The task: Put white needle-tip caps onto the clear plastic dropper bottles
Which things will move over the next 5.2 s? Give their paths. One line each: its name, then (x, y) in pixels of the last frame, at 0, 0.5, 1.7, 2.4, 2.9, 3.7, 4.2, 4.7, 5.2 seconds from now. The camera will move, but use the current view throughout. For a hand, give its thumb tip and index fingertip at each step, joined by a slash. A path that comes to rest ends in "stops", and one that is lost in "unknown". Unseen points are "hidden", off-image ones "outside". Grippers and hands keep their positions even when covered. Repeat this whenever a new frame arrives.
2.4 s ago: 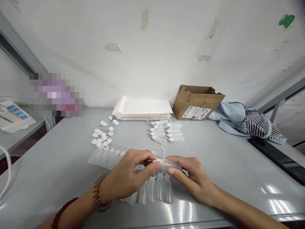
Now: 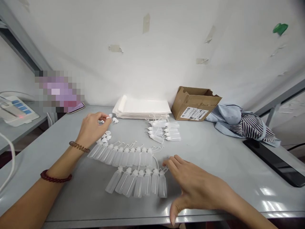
clear plastic dropper bottle: (163, 185) (163, 184) (159, 181) (158, 169) (157, 160) (159, 153) (158, 152) (159, 153) (156, 155)
white needle-tip cap: (109, 117) (110, 117) (149, 162) (150, 157) (147, 156) stops
left hand: (111, 119)/(110, 119) (109, 119)/(109, 119) (148, 166)/(152, 162) (145, 158)/(152, 159) (144, 158)/(150, 160) (144, 157)/(149, 156) (148, 158)/(150, 158) (151, 156)/(151, 155) (147, 155)/(150, 154)
right hand: (167, 223)/(168, 177) (161, 204)/(167, 184) (161, 203)/(156, 165) (161, 186)/(150, 160) (165, 163)/(153, 154) (167, 149)/(157, 154) (167, 147)/(160, 149) (168, 151)/(162, 151) (160, 157)/(159, 170)

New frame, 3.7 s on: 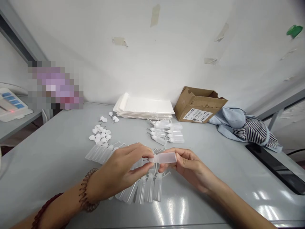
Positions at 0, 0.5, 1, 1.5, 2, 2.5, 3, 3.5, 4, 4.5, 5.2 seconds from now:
clear plastic dropper bottle: (165, 158) (165, 157) (166, 158) (162, 160) (168, 171) (156, 119) (171, 148) (167, 151) (159, 151) (155, 144) (157, 146)
white needle-tip cap: (152, 158) (152, 158) (153, 159) (152, 158) (157, 169) (146, 119) (162, 147) (157, 150) (146, 145) (144, 143) (146, 148)
left hand: (149, 162)/(154, 161) (153, 162)/(155, 162) (156, 161)/(156, 160) (152, 160)/(155, 159) (160, 171)/(162, 170) (151, 119)/(150, 119) (164, 151)/(169, 151) (159, 153)/(166, 150) (146, 145)/(144, 154) (146, 141)/(145, 148) (148, 149)/(150, 152)
right hand: (174, 154)/(163, 159) (174, 151)/(166, 153) (175, 157)/(168, 155) (165, 161)/(164, 175) (172, 159)/(179, 186) (159, 120)/(170, 131) (173, 139)/(180, 161) (168, 141)/(176, 165) (161, 162)/(163, 160) (160, 144)/(161, 152) (163, 144)/(162, 154)

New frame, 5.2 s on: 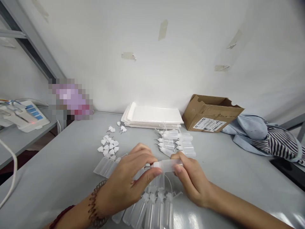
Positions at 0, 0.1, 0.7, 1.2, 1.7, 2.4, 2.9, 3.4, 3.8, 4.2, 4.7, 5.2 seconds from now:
clear plastic dropper bottle: (168, 165) (166, 163) (167, 144) (168, 142) (170, 141) (170, 143) (170, 143) (170, 143) hidden hidden hidden hidden
clear plastic dropper bottle: (169, 212) (169, 212) (169, 212) (169, 212) (169, 212) (169, 212) (169, 212) (178, 207) (172, 160) (155, 157) (155, 161) (154, 155)
white needle-tip cap: (156, 166) (155, 163) (160, 142) (161, 140) (162, 140) (162, 140) (162, 140) (162, 140) hidden hidden hidden hidden
white needle-tip cap: hidden hidden hidden hidden hidden hidden (129, 134) (132, 136) (148, 155) (138, 144) (144, 149) (143, 148)
left hand: (158, 169)/(160, 172) (157, 168)/(160, 168) (129, 131)/(129, 129) (126, 132)/(127, 129) (126, 132)/(127, 130) (127, 134)/(128, 135) (131, 135)/(132, 131) (135, 138)/(136, 137) (150, 156)/(152, 153) (141, 146)/(142, 144) (146, 148)/(149, 151) (144, 145)/(146, 151)
right hand: (176, 164)/(174, 174) (171, 157)/(176, 173) (171, 148)/(168, 143) (171, 147)/(171, 144) (176, 145)/(178, 144) (173, 216)/(172, 221) outside/(166, 192) (178, 223)/(172, 190) (169, 178)/(162, 146) (153, 175)/(141, 138) (156, 180)/(143, 146) (158, 163)/(147, 154)

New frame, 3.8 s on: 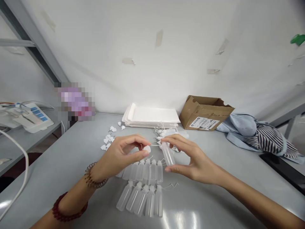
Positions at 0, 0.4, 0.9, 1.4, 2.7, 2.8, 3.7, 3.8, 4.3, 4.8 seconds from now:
clear plastic dropper bottle: (168, 155) (153, 151) (154, 155) (152, 151) (154, 149) (154, 151) (151, 142) (150, 143) (154, 144) (155, 150)
white needle-tip cap: (147, 149) (140, 142) (144, 147) (143, 146) (146, 148) (147, 149) (143, 142) (143, 143) (146, 146) (148, 152)
left hand: (149, 151)/(151, 148) (141, 142)/(142, 141) (145, 144)/(148, 147) (143, 142)/(145, 147) (147, 145)/(145, 148) (147, 145)/(145, 151) (144, 137)/(137, 154) (144, 138)/(137, 154) (148, 144)/(145, 151) (149, 152)/(148, 158)
right hand: (166, 169)/(159, 142) (151, 166)/(141, 135) (154, 171)/(143, 142) (156, 156)/(147, 149) (155, 152)/(153, 148) (154, 155)/(153, 149) (156, 139)/(157, 149) (156, 143)/(155, 145) (157, 134)/(163, 149) (155, 139)/(166, 151)

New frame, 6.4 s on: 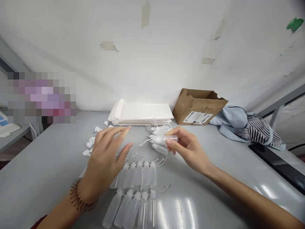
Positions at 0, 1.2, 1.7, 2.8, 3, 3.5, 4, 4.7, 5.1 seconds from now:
clear plastic dropper bottle: (152, 210) (152, 210) (152, 210) (153, 211) (155, 209) (158, 208) (161, 204) (167, 202) (167, 199)
white needle-tip cap: hidden hidden hidden (111, 133) (110, 133) (135, 148) (152, 181) (153, 184) (153, 188)
left hand: (129, 143)/(133, 130) (110, 132)/(112, 128) (111, 130)/(115, 129) (112, 134)/(113, 134) (112, 134)/(112, 135) (137, 150)/(136, 148) (159, 192)/(160, 185) (157, 187)/(159, 189) (159, 191)/(159, 195)
right hand: (165, 140)/(166, 139) (174, 152)/(169, 153) (157, 188)/(154, 192) outside/(153, 197) (155, 226)/(156, 191) (163, 212)/(157, 192) (165, 223)/(156, 181) (176, 225)/(158, 186) (178, 209)/(154, 190)

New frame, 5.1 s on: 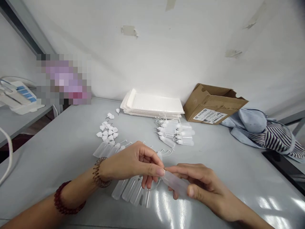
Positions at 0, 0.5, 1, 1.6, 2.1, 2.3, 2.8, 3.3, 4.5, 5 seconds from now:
clear plastic dropper bottle: (175, 183) (177, 165) (177, 172) (176, 167) (175, 169) (181, 171) (174, 169) (177, 170) (187, 129) (187, 129)
white needle-tip cap: (162, 172) (164, 162) (163, 163) (163, 165) (164, 169) (166, 168) (164, 168) (166, 170) (180, 127) (180, 127)
left hand: (168, 175)/(167, 179) (169, 170)/(169, 161) (168, 176)/(175, 171) (171, 165)/(169, 172) (170, 176)/(169, 169) (173, 168)/(164, 188) (170, 166)/(163, 186) (171, 166)/(163, 185) (123, 117)/(120, 120) unknown
right hand: (187, 192)/(163, 173) (190, 173)/(177, 161) (180, 163)/(178, 185) (182, 174)/(172, 166) (182, 166)/(178, 176) (188, 181)/(177, 165) (180, 169)/(171, 173) (180, 158)/(190, 179) (202, 133)/(197, 125) (176, 171)/(170, 170)

